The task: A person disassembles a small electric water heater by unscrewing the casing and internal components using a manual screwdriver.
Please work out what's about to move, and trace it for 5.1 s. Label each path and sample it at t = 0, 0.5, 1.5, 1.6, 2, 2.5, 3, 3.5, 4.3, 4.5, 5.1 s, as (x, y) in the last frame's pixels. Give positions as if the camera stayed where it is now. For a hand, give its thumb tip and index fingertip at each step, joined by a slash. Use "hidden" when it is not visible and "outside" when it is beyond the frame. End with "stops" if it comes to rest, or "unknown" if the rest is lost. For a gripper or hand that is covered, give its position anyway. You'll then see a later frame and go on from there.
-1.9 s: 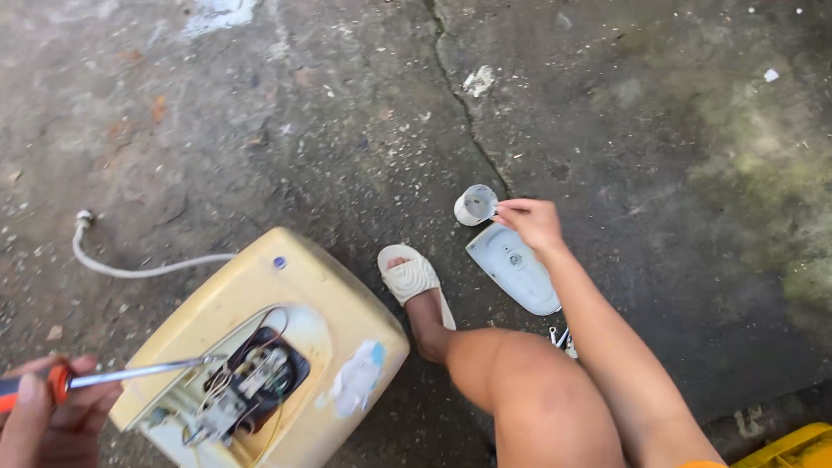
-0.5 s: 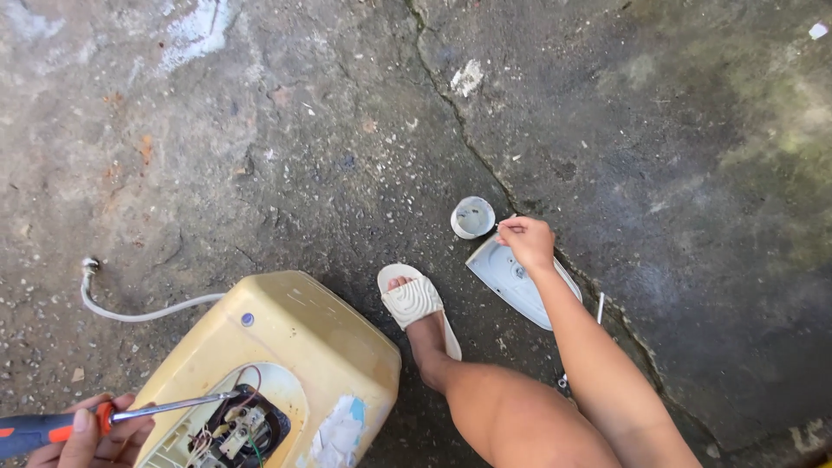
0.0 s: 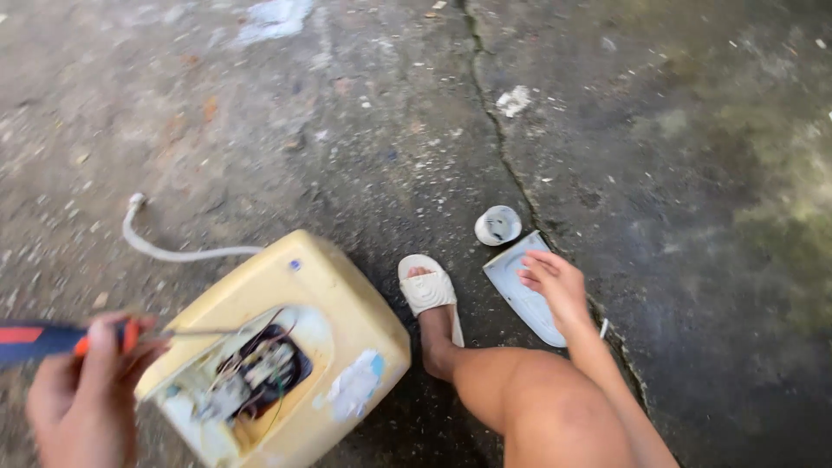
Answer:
orange and blue screwdriver: (91, 339) (61, 390) (132, 386) (133, 384) (162, 377) (161, 399) (161, 422) (165, 412) hidden hidden (157, 407)
left hand: (96, 335)/(121, 330) (96, 392)/(100, 372) (147, 389)/(157, 383) (150, 387)/(159, 381) (173, 393)/(178, 382) (183, 404)/(188, 394) (188, 418)/(165, 396) (183, 406)/(145, 397) (198, 399)/(171, 401) (199, 406)/(187, 399) (187, 407)/(164, 404)
right hand: (530, 264)/(528, 255) (221, 231)/(227, 259) (118, 422)/(74, 417) (119, 419)/(77, 413) (103, 447)/(68, 436) (134, 399)/(175, 372) (136, 410)/(135, 404) (153, 390)/(162, 374) (146, 424)/(166, 380) (169, 410)/(166, 379) (150, 404)/(158, 377)

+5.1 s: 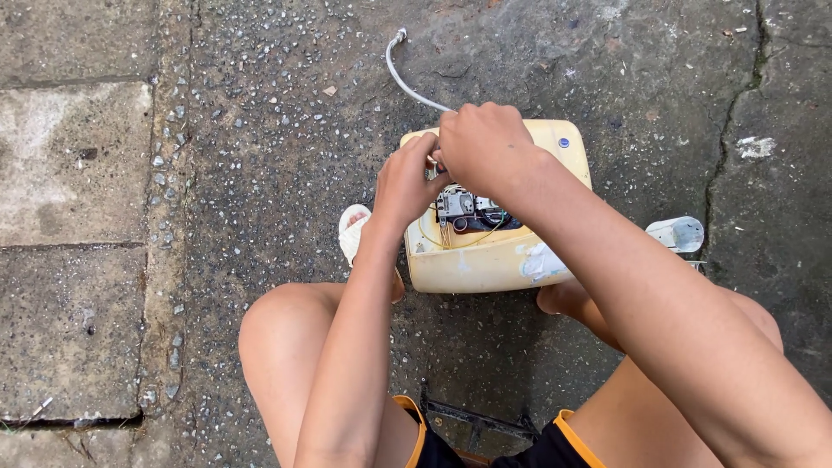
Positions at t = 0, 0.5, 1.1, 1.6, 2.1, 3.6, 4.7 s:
orange and blue screwdriver: (442, 159) (446, 164) (442, 158) (439, 152) hidden (442, 136) (423, 74)
left hand: (451, 175)/(440, 161) (449, 176)/(447, 164) (452, 176)/(445, 168) (448, 177)/(438, 159) (447, 181)/(447, 174) (455, 153)/(444, 150) (432, 81)/(438, 76)
right hand: (452, 150)/(465, 137) (461, 169)/(458, 135) (452, 165)/(463, 146) (448, 160)/(464, 145) (459, 163)/(458, 143) (486, 145)/(486, 104) (765, 239)/(759, 232)

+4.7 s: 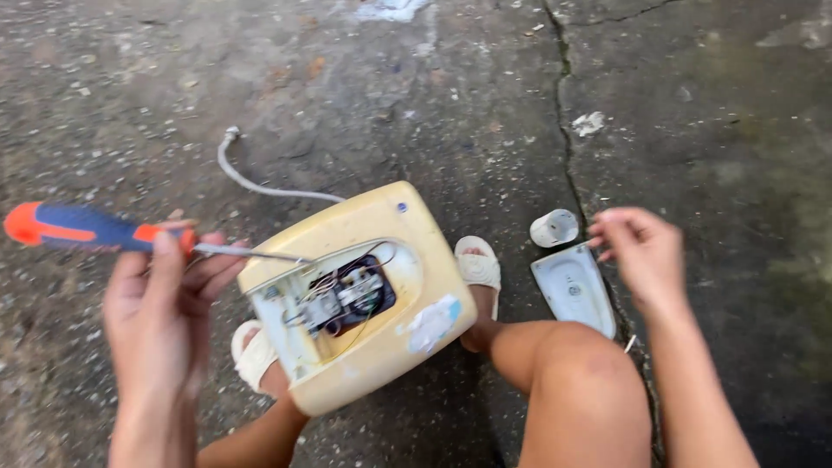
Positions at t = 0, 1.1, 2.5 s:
orange and blue screwdriver: (150, 237) (462, 228) (453, 234)
left hand: (161, 242)/(179, 223) (410, 290)/(395, 233) (270, 246)/(260, 243)
right hand: (607, 225)/(600, 220) (424, 220)/(407, 225) (423, 253)/(441, 255)

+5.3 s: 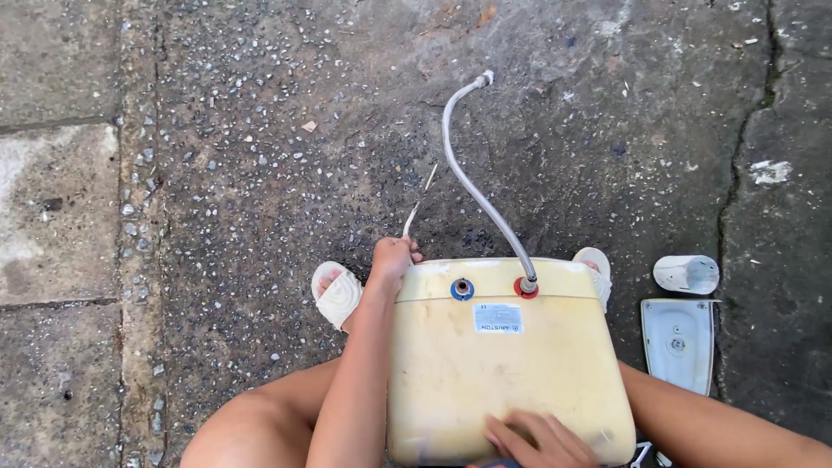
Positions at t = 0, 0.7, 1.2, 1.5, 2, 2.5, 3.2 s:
orange and blue screwdriver: (497, 463) (478, 381) (474, 362) (472, 339) (475, 329) (474, 235) (488, 168)
cream electric water heater: (504, 361) (515, 330) (519, 313) (509, 317) (510, 317) (514, 305) (511, 282)
white power cord: (412, 218) (431, 201) (422, 188) (433, 192) (437, 179) hidden hidden
left hand: (405, 239)/(415, 247) (419, 214)/(420, 221) (416, 209)/(411, 213) (421, 206)/(422, 208) (427, 194)/(425, 197) (415, 332)/(405, 313) (413, 287)/(396, 263)
right hand: (494, 449)/(490, 428) (457, 353)/(450, 343) (458, 333)/(452, 324) (447, 316)/(448, 310) (446, 307)/(449, 306) (473, 243)/(469, 242) (493, 179)/(485, 183)

